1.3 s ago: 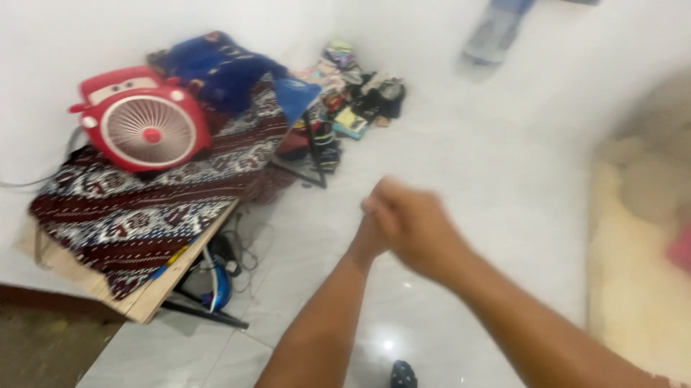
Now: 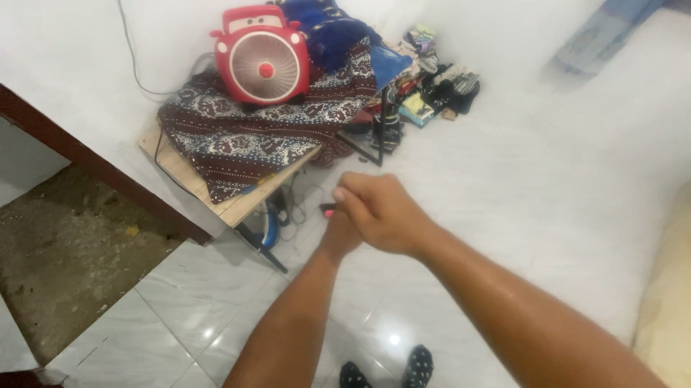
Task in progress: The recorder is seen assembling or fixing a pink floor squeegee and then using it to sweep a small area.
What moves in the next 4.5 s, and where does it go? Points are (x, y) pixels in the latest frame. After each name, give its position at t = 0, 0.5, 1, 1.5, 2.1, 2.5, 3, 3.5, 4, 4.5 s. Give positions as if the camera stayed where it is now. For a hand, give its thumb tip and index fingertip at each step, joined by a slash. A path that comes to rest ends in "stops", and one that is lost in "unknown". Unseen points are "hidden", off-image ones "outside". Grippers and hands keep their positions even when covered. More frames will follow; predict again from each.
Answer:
pink floor broom with black bristles: (333, 213) (416, 252) (372, 262) (459, 281) (378, 311) (287, 317) (276, 297) (308, 248) (405, 233) (372, 253)
left hand: (383, 200)/(385, 189) (429, 237)/(419, 248) (409, 245)/(405, 243) (452, 266)/(443, 269) (396, 277)/(397, 276) (352, 291)/(353, 288) (340, 269)/(350, 269) (354, 265)/(353, 254) (421, 211)/(429, 199) (389, 238)/(390, 243)
right hand: (340, 191)/(350, 203) (431, 181)/(441, 221) (409, 269)/(419, 282) (506, 264)/(517, 292) (378, 335)/(408, 347) (282, 347)/(309, 350) (281, 305)/(305, 314) (319, 289)/(330, 296) (374, 230)/(386, 225) (338, 205)/(350, 204)

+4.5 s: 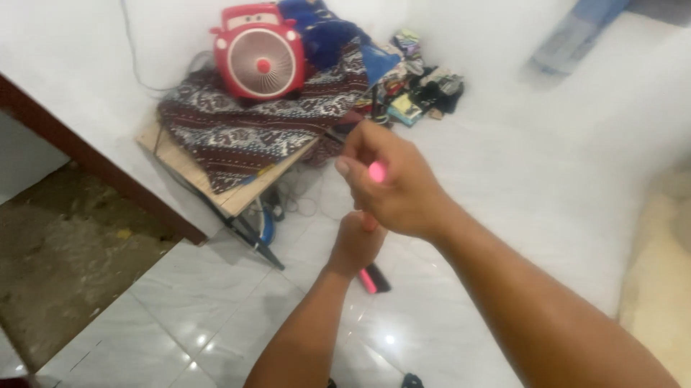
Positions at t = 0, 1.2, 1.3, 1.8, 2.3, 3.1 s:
pink floor broom with black bristles: (370, 223) (294, 293) (298, 281) (254, 309) (191, 286) (89, 346)
left hand: (384, 214)/(386, 221) (331, 273)/(328, 282) (337, 265)/(338, 272) (281, 259)/(286, 235) (266, 268)/(274, 270) (204, 305)/(202, 315)
right hand: (340, 167)/(351, 168) (221, 280)/(266, 298) (214, 263)/(257, 286) (118, 273)/(153, 291) outside/(14, 258) outside

